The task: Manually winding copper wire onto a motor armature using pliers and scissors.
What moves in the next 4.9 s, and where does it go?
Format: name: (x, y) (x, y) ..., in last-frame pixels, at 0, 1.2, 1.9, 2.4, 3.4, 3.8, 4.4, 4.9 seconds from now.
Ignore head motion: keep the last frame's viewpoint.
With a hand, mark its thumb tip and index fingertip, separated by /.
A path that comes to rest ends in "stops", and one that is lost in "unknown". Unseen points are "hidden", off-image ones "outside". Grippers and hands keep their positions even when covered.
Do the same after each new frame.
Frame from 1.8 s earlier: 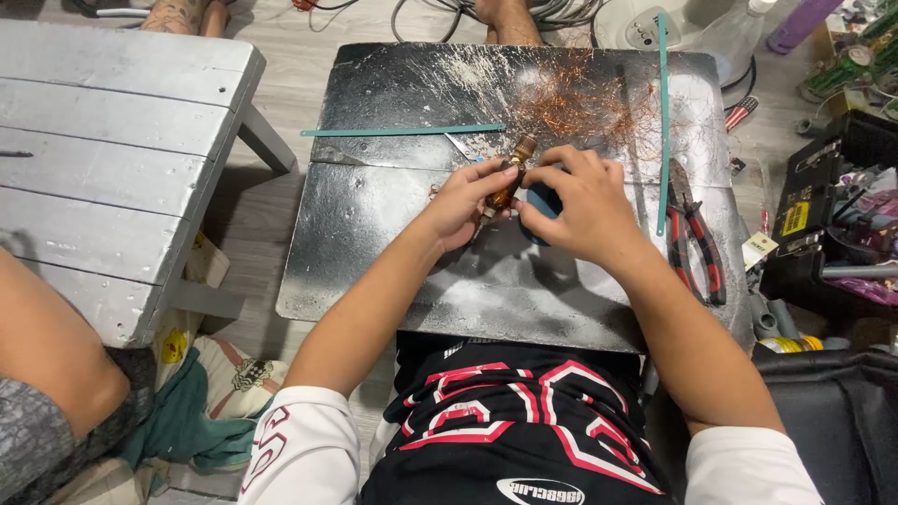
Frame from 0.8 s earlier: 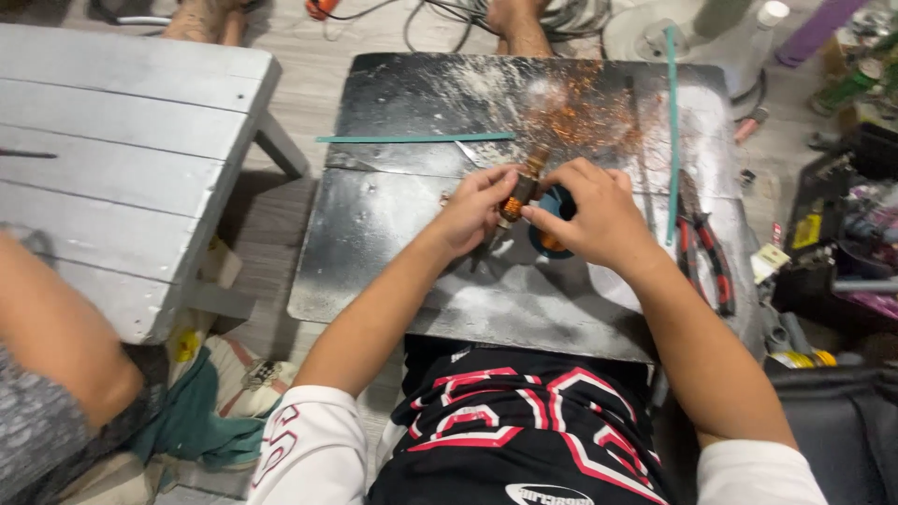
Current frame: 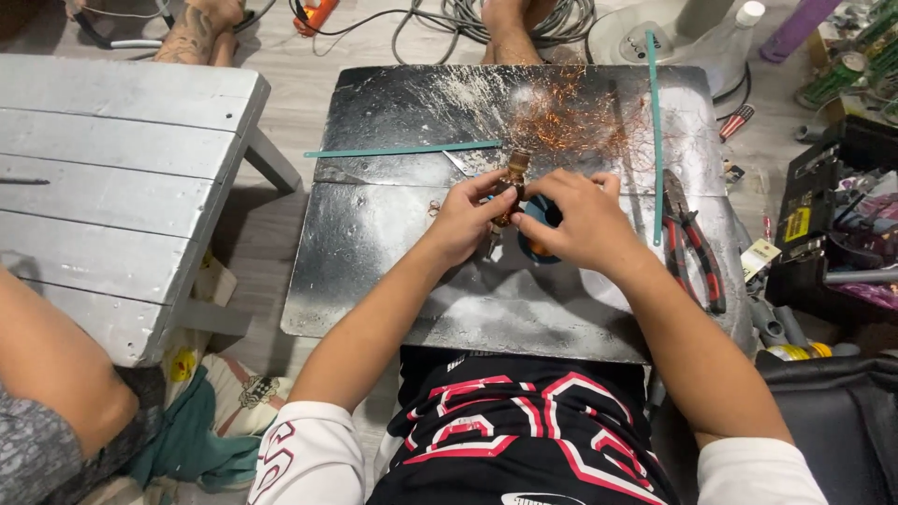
blue spool of copper wire: (540, 230) (540, 234) (538, 240) (546, 249) (552, 268) (544, 265) stops
left hand: (516, 190)/(513, 168) (496, 174)/(510, 173) (492, 170)/(508, 172) (491, 168)/(511, 169) (500, 171)/(510, 172) (497, 176)/(520, 178) (520, 196)/(526, 195) (511, 187)/(519, 176)
right hand: (518, 217)/(527, 197) (533, 208)/(527, 201) (519, 228)/(522, 222) (516, 223)/(538, 227) (518, 223)/(530, 233) (517, 223)/(529, 237) (518, 231)/(533, 243) (518, 231)/(531, 240)

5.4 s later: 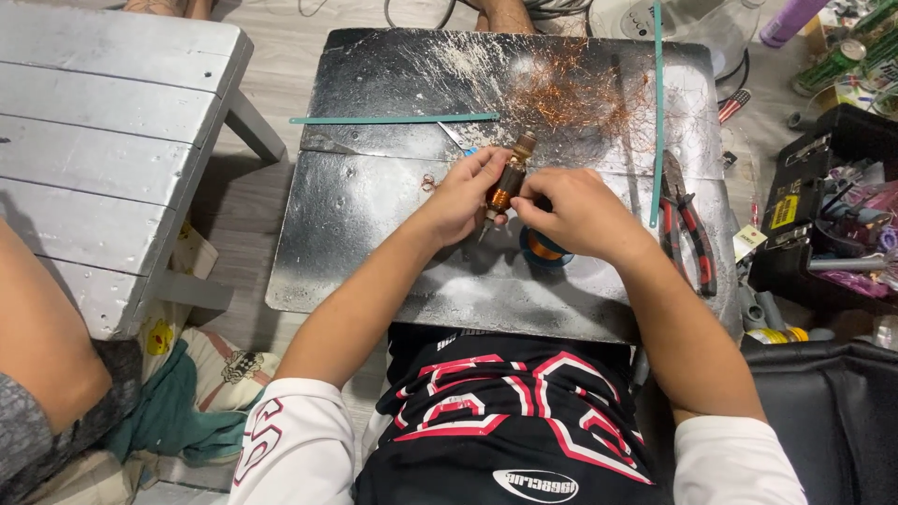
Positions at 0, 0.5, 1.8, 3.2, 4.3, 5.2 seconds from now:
copper-wound motor armature: (508, 181) (504, 181) (496, 153) (512, 160) (517, 163) (531, 151)
blue spool of copper wire: (543, 241) (543, 241) (564, 222) (560, 229) stops
left hand: (502, 150)/(516, 155) (522, 168)/(511, 157) (508, 158)/(501, 124) (503, 143)/(520, 126) (510, 183)/(523, 129) (505, 155)/(518, 139)
right hand: (520, 201)/(531, 215) (512, 207)/(527, 216) (556, 169)/(574, 169) (528, 180)/(537, 184) (534, 182)/(544, 182) (535, 182)/(541, 183)

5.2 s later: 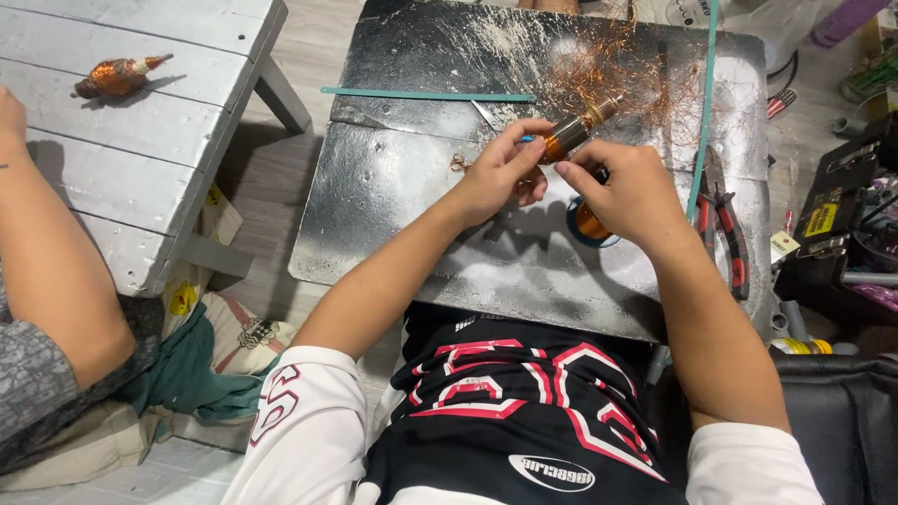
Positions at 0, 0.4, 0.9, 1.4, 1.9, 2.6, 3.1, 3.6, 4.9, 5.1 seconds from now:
copper-wound motor armature: (567, 139) (563, 140) (562, 142) (557, 146) (556, 142) (563, 151) (566, 160) (563, 159) (560, 153) (560, 151)
left hand: (540, 141)/(554, 126) (536, 135)/(545, 128) (542, 138)/(538, 133) (540, 141)/(530, 133) (538, 133)/(533, 131) (544, 143)/(540, 147) (545, 146)/(555, 155) stops
right hand: (569, 171)/(575, 173) (562, 172)/(561, 171) (556, 177)/(559, 177) (555, 176)/(555, 180) (562, 181)/(559, 186) (558, 189)/(559, 197) (561, 190)/(568, 194) (557, 189)/(566, 188) (558, 178)/(567, 185) (556, 176)/(565, 184)

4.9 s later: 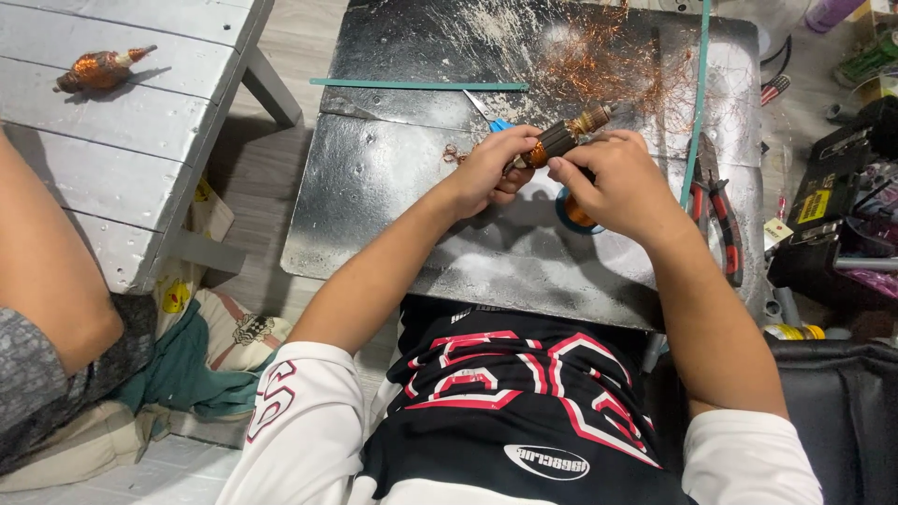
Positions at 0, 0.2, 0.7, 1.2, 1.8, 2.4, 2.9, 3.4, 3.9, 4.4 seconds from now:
left hand: (538, 137)/(553, 141) (536, 135)/(552, 138) (541, 138)/(554, 141) (535, 131)/(554, 134) (528, 118)/(553, 152) (529, 120)/(546, 164) (532, 127)/(562, 167) (538, 150)/(551, 159) (537, 145)/(560, 144) (539, 138)/(551, 143)
right hand: (553, 167)/(562, 174) (551, 165)/(560, 173) (552, 156)/(561, 172) (552, 148)/(563, 171) (582, 121)/(579, 125) (589, 125)/(597, 80) (581, 127)/(585, 113) (589, 120)/(594, 117) (592, 121)/(601, 118) (591, 115)/(604, 93)

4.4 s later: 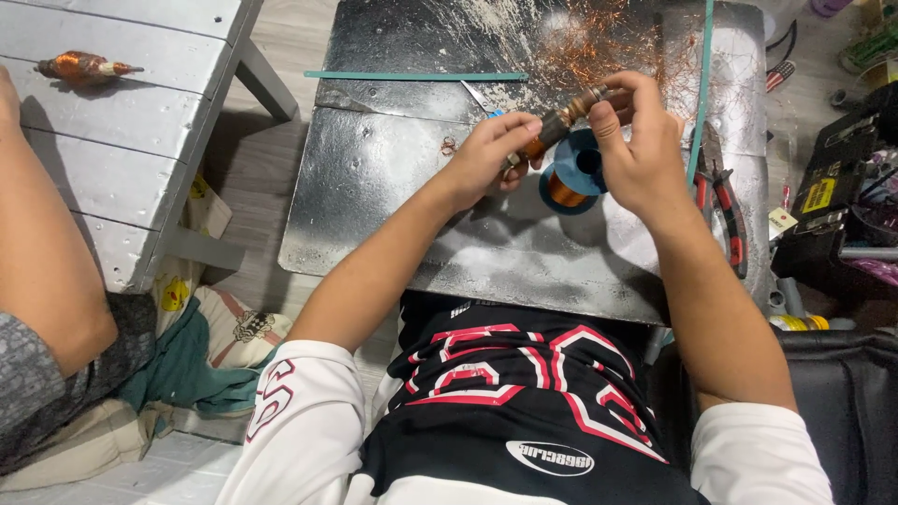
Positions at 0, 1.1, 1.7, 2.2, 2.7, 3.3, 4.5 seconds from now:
copper-wound motor armature: (551, 130) (508, 103) (507, 96) (511, 95) (504, 99) (500, 105) (509, 101)
blue spool of copper wire: (574, 173) (561, 170) (599, 186) (581, 204) stops
left hand: (538, 128)/(550, 133) (489, 91)/(510, 103) (488, 86)/(510, 94) (490, 83)/(508, 92) (486, 86)/(502, 98) (485, 86)/(498, 100) (494, 80)/(500, 98)
right hand: (591, 104)/(604, 81) (577, 153)/(548, 133) (601, 138)/(611, 132) (555, 161)/(550, 154) (563, 167)/(541, 139) (554, 170)/(539, 151) (560, 163)/(547, 152)

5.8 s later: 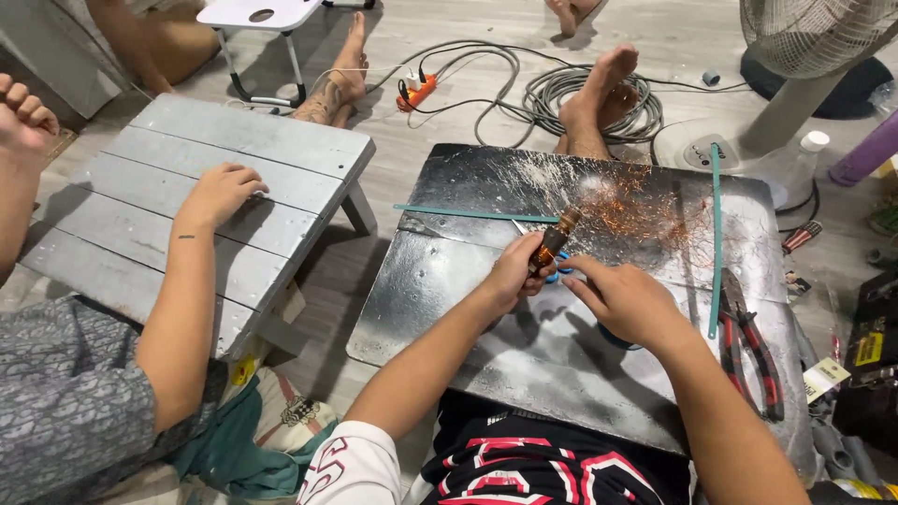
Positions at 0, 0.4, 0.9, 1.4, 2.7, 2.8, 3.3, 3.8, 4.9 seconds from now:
copper-wound motor armature: (551, 241) (553, 239) (550, 233) (548, 235) (534, 225) (530, 224) (551, 239) (555, 239) (566, 242)
left hand: (538, 231)/(551, 237) (546, 233)/(551, 242) (548, 232)/(547, 238) (544, 240)/(546, 238) (522, 216)/(534, 220) (516, 213)/(535, 221) (554, 250)/(557, 243) (556, 244)/(551, 246) (555, 237)/(562, 232)
right hand: (571, 280)/(568, 268) (575, 277)/(570, 261) (579, 271)/(570, 264) (579, 273)/(571, 270) (562, 260)/(554, 257) (557, 257)/(548, 252) (577, 274)/(569, 267) (578, 274)/(571, 270) (580, 273)/(572, 261)

